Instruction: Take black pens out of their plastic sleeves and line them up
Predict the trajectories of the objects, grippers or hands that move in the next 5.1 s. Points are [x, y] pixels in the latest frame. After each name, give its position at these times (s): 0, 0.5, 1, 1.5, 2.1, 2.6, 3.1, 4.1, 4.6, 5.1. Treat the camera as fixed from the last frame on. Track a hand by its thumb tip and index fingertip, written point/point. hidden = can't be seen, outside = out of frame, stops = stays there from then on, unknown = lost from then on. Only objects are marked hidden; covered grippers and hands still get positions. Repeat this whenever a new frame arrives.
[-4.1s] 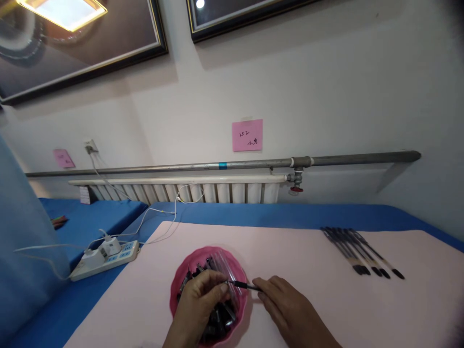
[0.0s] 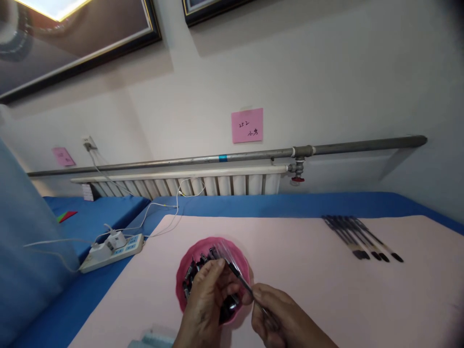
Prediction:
black gel pen with clear barrel: [249, 290] [246, 292] [271, 259] [276, 259] [274, 261] [273, 260] [272, 260] [271, 263] [277, 260] [281, 267]
left hand: [225, 259]/[224, 265] [229, 262]/[227, 265] [182, 247]/[182, 247] [197, 264]/[204, 258] [214, 273]/[224, 274] [222, 290]/[224, 282] [208, 268]/[217, 265] [199, 261]/[204, 259] [218, 261]/[215, 255] [243, 274]/[237, 272]
right hand: [252, 286]/[249, 304] [250, 288]/[255, 315] [271, 260]/[263, 263] [271, 260]/[278, 271] [270, 262]/[276, 273] [268, 265]/[276, 277] [267, 264]/[274, 277] [269, 266]/[274, 277] [269, 263]/[271, 269] [270, 269]/[271, 267]

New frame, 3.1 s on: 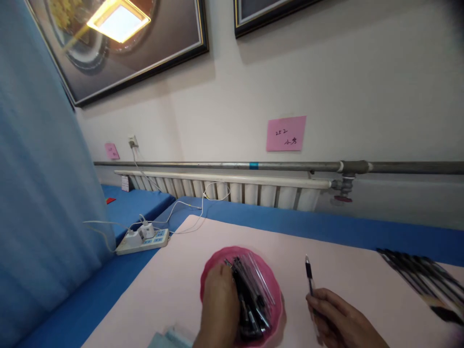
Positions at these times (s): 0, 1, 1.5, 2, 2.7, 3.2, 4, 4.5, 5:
black gel pen with clear barrel: [312, 289] [309, 293] [319, 291] [331, 303] [339, 309] [329, 305] [321, 304] [322, 302] [321, 299]
small black pen end cap: hidden hidden hidden [279, 304] [287, 310] [284, 315] [286, 316] [299, 325] [313, 335]
left hand: [233, 279]/[242, 278] [222, 269]/[226, 268] [246, 274]/[242, 267] [278, 297]/[270, 293] [286, 301]/[277, 309] [280, 290]/[290, 323] [288, 301]/[292, 318] unknown
right hand: [304, 293]/[313, 310] [306, 296]/[313, 311] [309, 292]/[310, 300] [317, 302]/[316, 300] [315, 303]/[312, 303] [311, 298]/[310, 304] [312, 296]/[311, 305] [310, 297]/[311, 309] [314, 293]/[315, 308]

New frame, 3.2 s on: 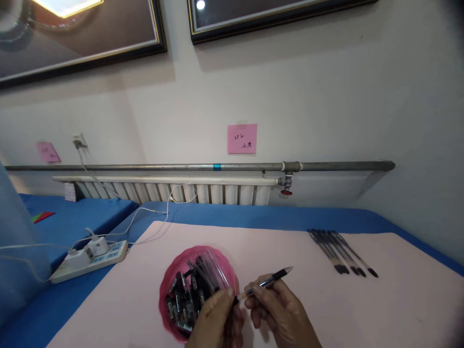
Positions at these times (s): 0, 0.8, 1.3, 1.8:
small black pen end cap: [235, 301] [237, 301] [247, 306] [257, 311]
left hand: [232, 279]/[240, 306] [237, 287]/[243, 301] unknown

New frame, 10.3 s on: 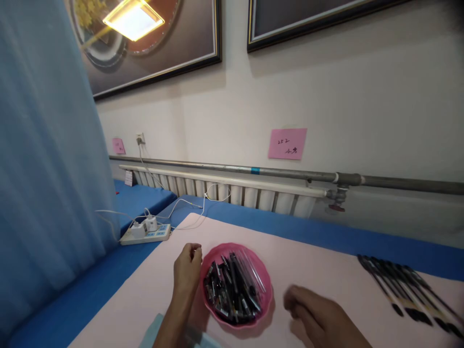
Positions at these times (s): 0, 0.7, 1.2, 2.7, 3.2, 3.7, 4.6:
left hand: [199, 247]/[201, 248] [207, 266]/[209, 264] [210, 268]/[208, 266] [213, 275]/[213, 276] [205, 242]/[201, 244] [206, 242]/[203, 245] [208, 241]/[204, 247]

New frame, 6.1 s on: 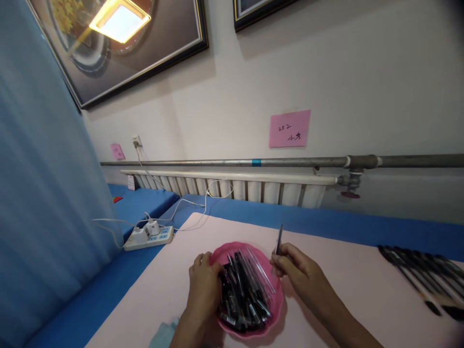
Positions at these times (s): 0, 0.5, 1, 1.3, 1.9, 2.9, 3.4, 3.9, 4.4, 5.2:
black gel pen with clear barrel: [278, 251] [277, 251] [239, 284] [238, 285] [238, 285] [243, 278] [275, 256] [272, 256] stops
black pen grip tip: hidden hidden [216, 253] [217, 253] [223, 258] [233, 258] hidden hidden hidden hidden
left hand: [213, 276]/[226, 272] [217, 277]/[224, 274] [215, 251]/[212, 241] [217, 251]/[213, 241] [225, 254]/[225, 245] [234, 256]/[236, 259] [216, 275]/[224, 273] [224, 278]/[231, 278] [253, 282]/[253, 282] [255, 280]/[249, 277]
right hand: [274, 254]/[278, 265] [274, 254]/[279, 265] [246, 301]/[246, 307] [246, 305]/[245, 309] [245, 304]/[247, 308] [244, 284]/[243, 288] [271, 259]/[277, 267] [268, 259]/[274, 267] [267, 256]/[266, 259] [261, 256]/[263, 264]

